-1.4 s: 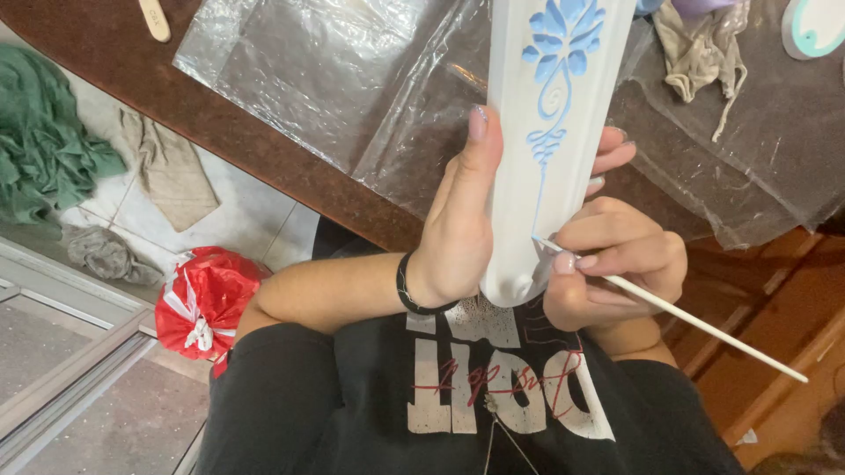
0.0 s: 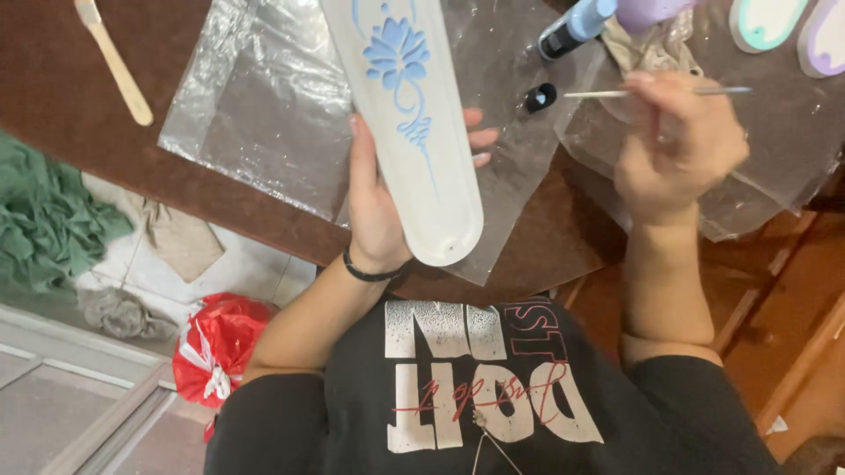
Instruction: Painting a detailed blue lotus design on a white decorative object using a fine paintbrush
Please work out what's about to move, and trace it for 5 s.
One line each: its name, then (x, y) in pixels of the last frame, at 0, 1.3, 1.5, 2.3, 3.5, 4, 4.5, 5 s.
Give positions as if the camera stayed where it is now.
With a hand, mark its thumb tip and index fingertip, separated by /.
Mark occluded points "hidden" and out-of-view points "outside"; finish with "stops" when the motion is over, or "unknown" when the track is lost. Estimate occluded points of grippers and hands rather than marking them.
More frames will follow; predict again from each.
thin white paintbrush: (656, 92) (557, 219) (541, 211) (532, 210) (578, 148) (551, 196) (540, 199) (540, 198)
left hand: (354, 123)/(452, 91) (361, 131)/(446, 106) (360, 131)/(442, 107) (360, 131)/(442, 105) (361, 129)/(451, 102) (360, 133)/(469, 128) (358, 127)/(455, 117) (358, 128)/(454, 115)
right hand: (645, 87)/(638, 81) (534, 224)/(544, 220) (530, 209)/(527, 214) (517, 204)/(517, 214) (517, 194)/(557, 141) (477, 202)/(483, 198) (465, 206)/(475, 211) (461, 205)/(475, 215)

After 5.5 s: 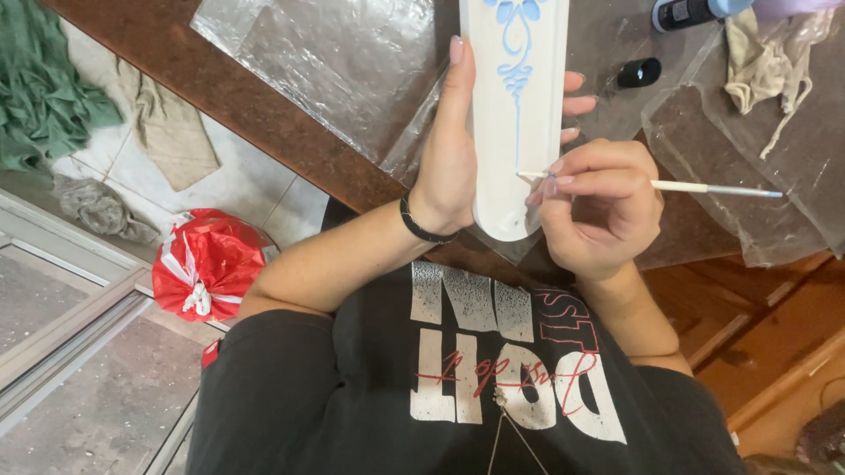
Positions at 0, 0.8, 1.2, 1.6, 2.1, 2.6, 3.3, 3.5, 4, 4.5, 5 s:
white oblong tray with blue lotus design: (515, 41) (529, 43) (534, 43) (532, 44) (524, 47) stops
thin white paintbrush: (651, 185) (755, 80) (746, 69) (823, 114) (656, 199) (642, 199) (642, 199) stops
left hand: (451, 48)/(566, 61) (466, 52)/(571, 49) (472, 52)/(578, 55) (467, 55)/(574, 52) (461, 54)/(569, 62) stops
right hand: (549, 172)/(566, 186) (697, 63)/(687, 75) (691, 56)/(682, 70) (742, 87)/(781, 94) (554, 184)/(580, 190) (545, 183)/(568, 192) (547, 185)/(568, 192) (545, 186)/(568, 194) (548, 186)/(569, 194) (551, 187)/(575, 195) (543, 191)/(568, 200)

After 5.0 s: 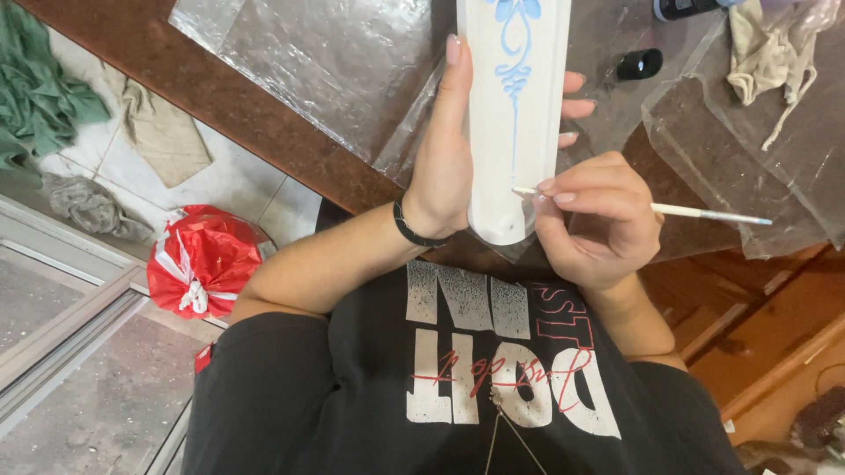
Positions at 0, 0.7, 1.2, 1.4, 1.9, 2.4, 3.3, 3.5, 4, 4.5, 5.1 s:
white oblong tray with blue lotus design: (515, 41) (515, 38) (550, 51) (566, 65) (562, 89) (546, 86) (554, 139) (555, 143) (564, 142) stops
thin white paintbrush: (643, 206) (643, 206) (820, 197) outside outside (748, 52) outside (824, 146) (785, 131) stops
left hand: (449, 49)/(564, 59) (448, 47)/(565, 54) (480, 56)/(591, 25) (473, 50)/(622, 55) (488, 58)/(622, 73) (472, 52)/(600, 60) (499, 75)/(613, 103) (508, 85)/(601, 81) (521, 98)/(614, 102) (523, 100)/(618, 91) (525, 100)/(619, 98)
right hand: (541, 190)/(568, 200) (545, 190)/(569, 200) (742, 161)/(776, 189) (762, 148)/(793, 174) (777, 83)/(783, 90) (700, 34)/(692, 59) (776, 107)/outside (707, 95)/(781, 125) (680, 79)/(742, 112) stops

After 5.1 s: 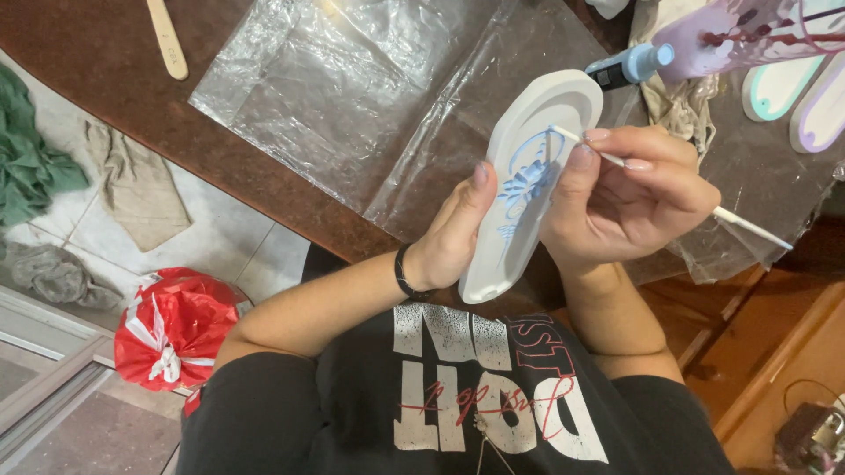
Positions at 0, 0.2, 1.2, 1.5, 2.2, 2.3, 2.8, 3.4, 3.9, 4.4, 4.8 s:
white oblong tray with blue lotus design: (520, 198) (519, 198) (518, 208) (513, 196) (511, 192) (510, 192) (511, 191) (512, 193) (503, 183) stops
thin white paintbrush: (669, 186) (668, 186) (806, 199) (779, 216) (685, 163) (683, 162) (680, 163) (725, 171) (697, 136) (654, 119) (708, 130)
left hand: (484, 168)/(559, 162) (485, 169)/(558, 160) (471, 156)/(565, 171) (467, 154)/(550, 152) (478, 150)/(547, 142) (478, 152)/(547, 140) (478, 150)/(547, 142) (477, 152)/(551, 164) (456, 135)/(538, 140) (461, 138)/(540, 144) (463, 139)/(541, 143)
right hand: (595, 150)/(638, 174) (593, 148)/(634, 174) (770, 167)/(814, 192) (684, 160)/(739, 188) (583, 131)/(609, 133) (580, 130)/(605, 135) (576, 131)/(605, 137) (642, 124)/(678, 148) (632, 121)/(637, 134) (612, 112)/(608, 124) (635, 111)/(640, 116)

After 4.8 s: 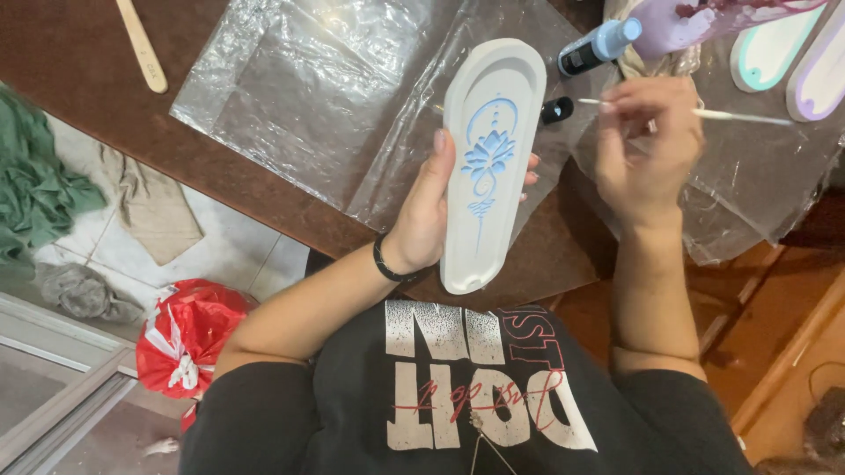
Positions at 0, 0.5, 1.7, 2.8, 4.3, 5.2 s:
thin white paintbrush: (687, 111) (677, 129) (641, 147) (639, 150) (639, 144) (672, 154)
left hand: (437, 137)/(518, 136) (447, 143)/(528, 158) (450, 146)/(522, 133) (449, 149)/(522, 133) (450, 149)/(523, 137) (447, 142)/(521, 154)
right hand: (613, 97)/(617, 102) (555, 101)/(591, 109) (533, 113)/(556, 127) (532, 113)/(555, 127) (533, 109)/(554, 124) (569, 109)/(611, 129)

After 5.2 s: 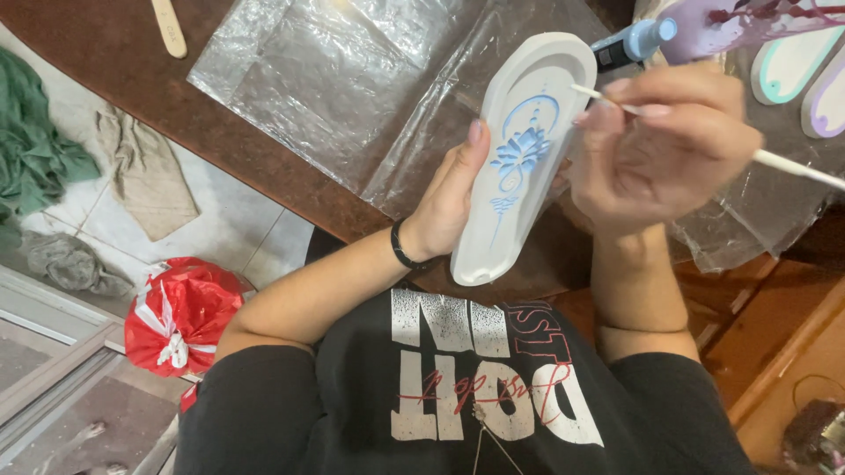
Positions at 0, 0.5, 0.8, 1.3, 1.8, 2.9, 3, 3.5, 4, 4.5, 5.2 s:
white oblong tray with blue lotus design: (514, 175) (498, 161) (496, 129) (498, 134) (490, 141) (488, 159) (488, 159) (487, 157) (486, 159) (487, 158) (477, 93)
thin white paintbrush: (720, 144) (809, 200) (766, 225) (734, 220) (739, 203) (598, 155) (592, 157) (589, 158) (583, 162) (586, 161) (745, 172)
left hand: (476, 125)/(548, 144) (449, 94)/(548, 116) (448, 59)/(542, 77) (451, 61)/(548, 80) (443, 70)/(531, 92) (447, 83)/(531, 122) (451, 85)/(533, 123) (446, 83)/(529, 126) (447, 85)/(533, 130) (448, 83)/(533, 131) (442, 23)/(500, 32)
right hand: (614, 95)/(659, 115) (785, 176)/(816, 198) (721, 190)/(741, 206) (682, 192)/(709, 194) (775, 221)/(692, 158) (568, 149)/(552, 141) (559, 152)/(546, 146) (560, 152)/(547, 144) (557, 155)/(542, 152) (560, 155)/(544, 154) (781, 170)/(742, 162)

